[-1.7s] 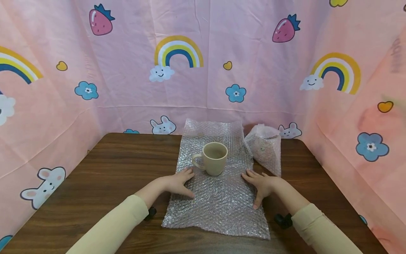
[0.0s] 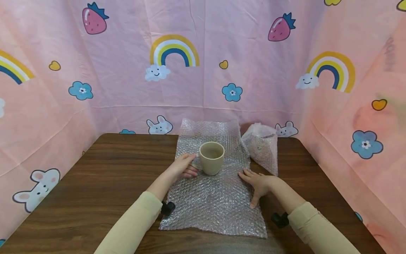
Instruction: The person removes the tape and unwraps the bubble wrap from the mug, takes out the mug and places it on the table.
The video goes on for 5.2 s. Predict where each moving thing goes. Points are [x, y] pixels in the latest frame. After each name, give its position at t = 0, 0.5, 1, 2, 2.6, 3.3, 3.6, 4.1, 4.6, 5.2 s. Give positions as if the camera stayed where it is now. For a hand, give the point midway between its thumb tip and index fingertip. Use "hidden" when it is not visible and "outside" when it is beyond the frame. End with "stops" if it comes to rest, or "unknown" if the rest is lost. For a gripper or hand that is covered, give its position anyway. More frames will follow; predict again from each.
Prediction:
beige ceramic mug: [212, 158] [211, 158] [211, 158] [207, 154] [192, 147] [177, 142] [168, 139] [154, 138] [148, 140] [149, 145]
left hand: [188, 157] [189, 162] [189, 164] [185, 161] [171, 155] [157, 151] [149, 149] [137, 149] [133, 151] [134, 154]

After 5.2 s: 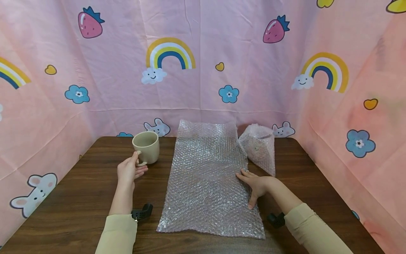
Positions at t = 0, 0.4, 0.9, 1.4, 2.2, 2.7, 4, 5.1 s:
left hand: [131, 157] [131, 158] [131, 159] [133, 160] [135, 161] [135, 161] [165, 151] [210, 143]

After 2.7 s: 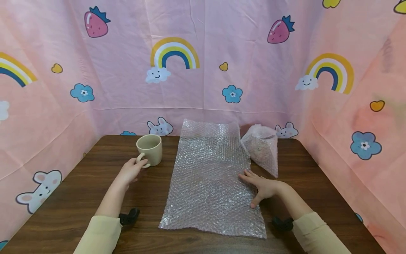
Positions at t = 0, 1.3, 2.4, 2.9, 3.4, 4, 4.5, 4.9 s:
left hand: [138, 159] [168, 149] [213, 143] [221, 141] [228, 140] [238, 141] [247, 143] [251, 144]
right hand: [238, 189] [248, 164] [271, 142] [274, 137] [278, 135] [278, 134] [274, 135] [272, 136]

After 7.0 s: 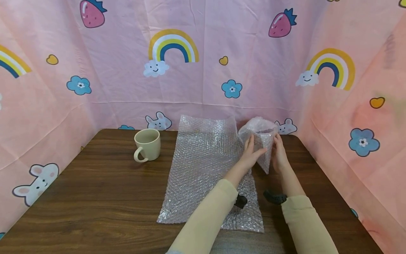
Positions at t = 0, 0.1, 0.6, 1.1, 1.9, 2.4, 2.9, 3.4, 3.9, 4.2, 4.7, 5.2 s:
bubble-wrapped patterned mug: [260, 140] [261, 140] [264, 136] [263, 134] [257, 135] [249, 136] [239, 139] [231, 145] [225, 150] [223, 152] [220, 154] [219, 158]
left hand: [252, 140] [251, 139] [254, 134] [252, 132] [243, 133] [234, 135] [217, 133] [213, 138] [210, 144] [209, 147] [206, 150] [205, 154]
right hand: [268, 133] [268, 133] [272, 130] [271, 129] [266, 131] [258, 134] [249, 137] [241, 140] [234, 144] [231, 147] [228, 149] [226, 151]

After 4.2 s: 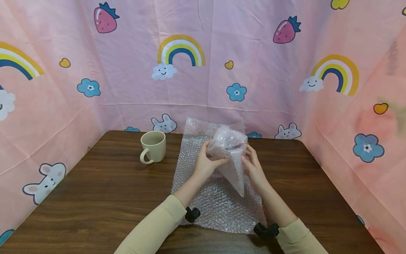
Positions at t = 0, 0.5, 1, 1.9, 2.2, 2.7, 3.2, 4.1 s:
left hand: [214, 149] [211, 152] stops
right hand: [236, 149] [233, 151] [230, 154] [230, 155] [230, 155] [230, 148] [221, 148] [206, 149]

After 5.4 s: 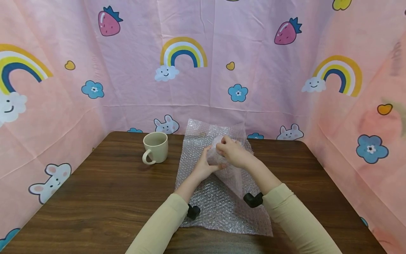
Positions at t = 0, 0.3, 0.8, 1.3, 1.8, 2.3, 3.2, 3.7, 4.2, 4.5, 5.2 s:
left hand: [212, 154] [213, 154] [212, 155] [212, 156] [212, 156] [212, 156] [210, 152] [209, 145] [212, 141] [212, 142] [207, 138]
right hand: [214, 155] [214, 154] [216, 154] [218, 147] [217, 140] [222, 143] [227, 147] [226, 150] stops

